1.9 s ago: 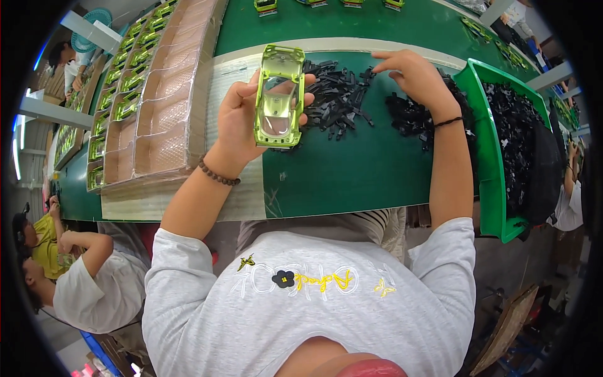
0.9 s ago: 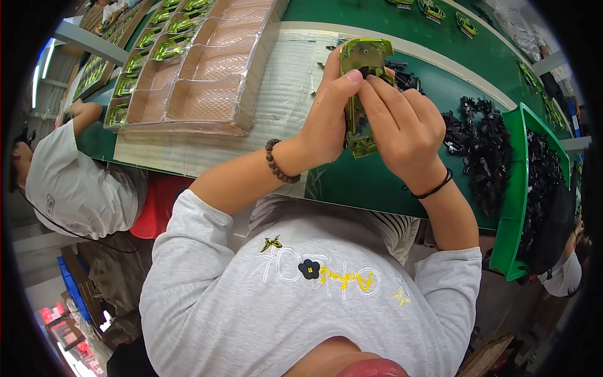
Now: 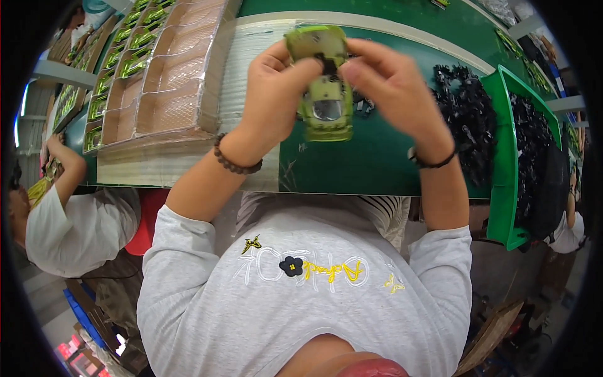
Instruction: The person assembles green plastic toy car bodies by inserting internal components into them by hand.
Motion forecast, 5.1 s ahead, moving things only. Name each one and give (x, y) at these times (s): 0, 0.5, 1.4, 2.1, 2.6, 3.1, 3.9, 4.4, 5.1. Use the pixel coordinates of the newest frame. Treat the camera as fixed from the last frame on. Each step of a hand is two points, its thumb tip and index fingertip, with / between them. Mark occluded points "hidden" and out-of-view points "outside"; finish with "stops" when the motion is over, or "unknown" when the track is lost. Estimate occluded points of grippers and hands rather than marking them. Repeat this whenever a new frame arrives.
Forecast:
green toy car body: (322, 83) (305, 76) (324, 99) outside outside hidden hidden hidden hidden
green toy car body: (133, 68) (133, 68) (133, 68) (133, 68) (144, 60) (108, 61) (307, 62) (303, 61) (301, 64)
black plastic dashboard piece: (328, 66) (308, 60) hidden hidden hidden hidden hidden hidden hidden
black plastic dashboard piece: hidden hidden hidden hidden hidden hidden hidden (321, 69) (302, 49)
left hand: (314, 61)/(315, 41) (303, 50)/(310, 39) (335, 72)/(338, 56) (148, 90)/(153, 66) (145, 74)/(152, 63) (132, 54)/(112, 35) (285, 46)/(331, 43) (273, 36)/(319, 42) (283, 57)/(296, 37)
right hand: (354, 59)/(350, 48) (404, 91)/(403, 82) (344, 41)/(334, 27) outside outside (478, 65)/(476, 56) (435, 97)/(427, 90) (352, 80)/(345, 65) (323, 69)/(312, 51)

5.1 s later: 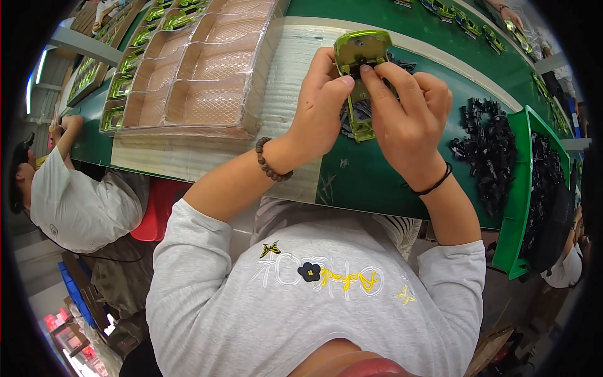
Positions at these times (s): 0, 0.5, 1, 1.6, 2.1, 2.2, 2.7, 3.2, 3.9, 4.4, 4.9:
green toy car body: (363, 85) (358, 93) (364, 101) (348, 99) (363, 122) (363, 119) (366, 121) (366, 121) outside outside outside
green toy car body: (181, 20) (181, 20) (181, 20) (181, 20) (181, 20) (181, 20) (181, 20) (181, 20) (181, 20) (186, 19) (189, 3)
black plastic dashboard piece: (363, 68) (366, 77) (364, 85) (355, 84) (374, 110) (374, 107) (377, 108) hidden hidden hidden hidden
thin black plastic strip: hidden hidden hidden hidden (444, 97) (444, 95) (394, 68) (378, 71) hidden hidden hidden
left hand: (346, 73)/(359, 54) (355, 69)/(362, 61) (359, 79)/(360, 73) (349, 72)/(351, 64) (369, 96)/(375, 77) (369, 95)/(374, 77) (370, 98)/(369, 85) (381, 99)/(375, 87) (199, 30)/(201, 26) (191, 37)/(197, 20) (175, 22)/(176, 7)
right hand: (379, 92)/(374, 73) (382, 77)/(394, 56) (371, 74)/(371, 60) (445, 113)/(438, 102) (450, 96)/(444, 82) (451, 97)/(445, 84) (411, 83)/(407, 74) (392, 74)/(385, 59) outside (343, 3)/(341, 5) (518, 135)/(515, 126)

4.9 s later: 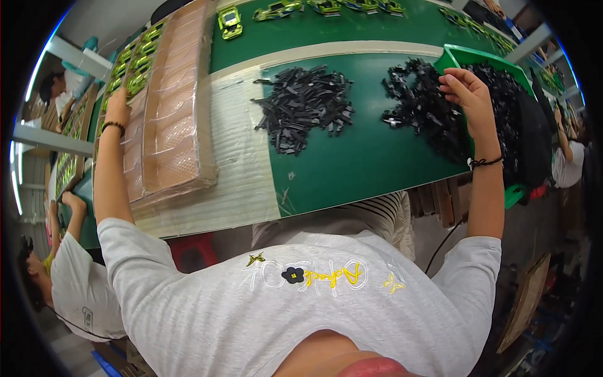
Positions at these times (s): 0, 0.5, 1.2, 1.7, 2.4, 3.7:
green toy car body: (135, 85) (277, 112) (276, 111) (270, 122) (284, 124) (285, 139)
black plastic dashboard piece: hidden hidden (281, 92) (274, 105) (288, 109) (291, 121)
left hand: (128, 105)/(125, 91) (270, 113)/(280, 77) (262, 92)/(285, 79) (271, 104)/(272, 86) (280, 109)/(273, 93) (264, 95)/(288, 96)
right hand: (446, 76)/(441, 71) (391, 84)/(391, 74) (295, 113)/(281, 105) (291, 123)/(280, 112) (286, 102)/(282, 83) (288, 82)/(279, 77)

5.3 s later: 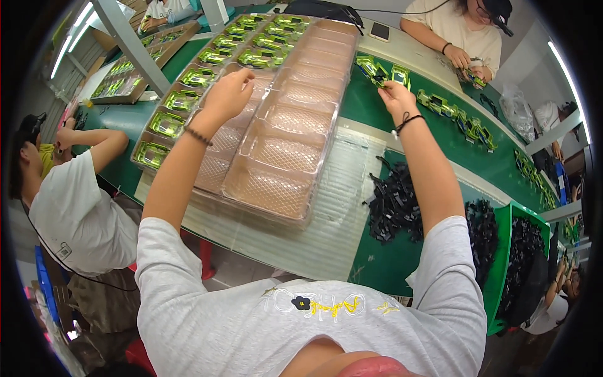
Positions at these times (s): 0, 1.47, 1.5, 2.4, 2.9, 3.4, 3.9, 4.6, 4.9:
green toy car body: (261, 58) (407, 231) (404, 227) (392, 213) (385, 218) (389, 228) (378, 225) (382, 233) (382, 234)
black plastic dashboard piece: hidden hidden hidden (395, 195) (384, 200) (388, 213) (379, 211) (385, 217) (385, 218)
thin black plastic strip: hidden hidden hidden hidden hidden hidden (436, 206) (390, 186) (390, 191)
left hand: (252, 83)/(253, 76) (396, 204)/(415, 203) (396, 200)/(414, 200) (387, 191)/(399, 174) (384, 198)/(387, 182) (385, 207)/(387, 192) (384, 195)/(391, 197) (378, 182)/(403, 198) (377, 183)/(400, 200)
right hand: (386, 83)/(389, 85) (451, 226)/(455, 217) (452, 227)/(455, 218) (396, 220)/(398, 204) (393, 219)/(394, 215) (397, 208)/(400, 188) (442, 211)/(439, 203) (402, 197)/(396, 184) (403, 201)/(399, 192)

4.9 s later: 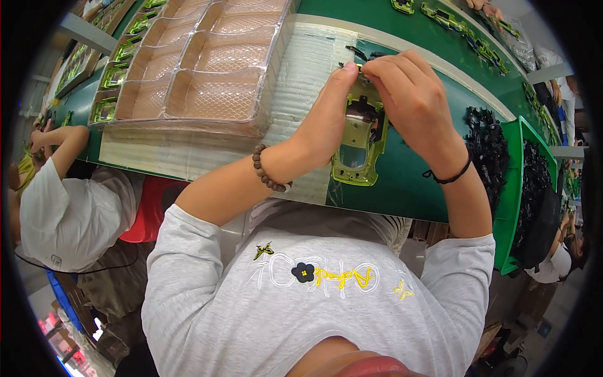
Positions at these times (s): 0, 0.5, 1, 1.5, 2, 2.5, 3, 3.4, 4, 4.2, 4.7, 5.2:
green toy car body: (361, 127) (372, 120) outside outside outside outside hidden hidden hidden hidden hidden hidden
green toy car body: hidden hidden outside outside outside outside (393, 84) (378, 91) (378, 100) (376, 104) (368, 109) (367, 113)
black plastic dashboard piece: (363, 109) (378, 107) hidden hidden hidden hidden hidden hidden hidden hidden hidden hidden
black plastic dashboard piece: hidden hidden hidden hidden hidden hidden hidden (477, 114) (379, 88) (379, 88) (369, 94) (365, 100)
left hand: (342, 63)/(381, 87) (344, 80)/(333, 77) (214, 15)/(214, 17) outside outside outside (373, 59)/(404, 72) (358, 76)/(391, 73) (356, 62)/(390, 75) (361, 74)/(387, 81) (363, 92)/(365, 83) (361, 93)/(360, 83)
right hand: (382, 83)/(374, 68) (398, 75)/(388, 62) outside (355, 1)/(351, 2) (503, 144)/(502, 137) (481, 118)/(478, 117) (485, 112)/(482, 106) (484, 117)/(481, 107) (387, 109)/(385, 96) (387, 115)/(384, 100) (380, 118)/(381, 109) (371, 91)/(368, 73)

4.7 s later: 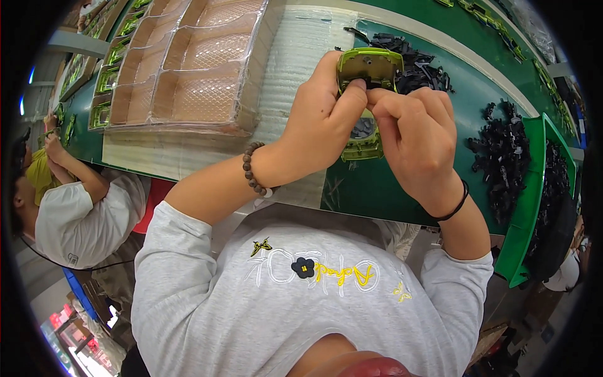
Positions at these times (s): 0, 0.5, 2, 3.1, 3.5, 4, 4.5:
green toy car body: (367, 104) (364, 110) (355, 111) (370, 112) (371, 115) (373, 126) (316, 126)
black plastic dashboard piece: (368, 86) (364, 92) (362, 91) (380, 91) (378, 94) (379, 105) hidden
thin black plastic strip: hidden hidden (445, 69) (381, 36) (374, 40) (388, 50) (332, 71)
left hand: (361, 84)/(364, 72) (358, 85)/(358, 73) (343, 50)/(381, 74) (351, 56)/(377, 38) (348, 56)/(375, 43) (359, 64)/(382, 61) (333, 87)/(342, 66)
right hand: (382, 114)/(380, 105) (370, 82)/(367, 60) (438, 84)/(435, 67) (415, 61)/(394, 31) (403, 48)/(394, 30) (400, 60)/(396, 51) (352, 83)/(338, 64)

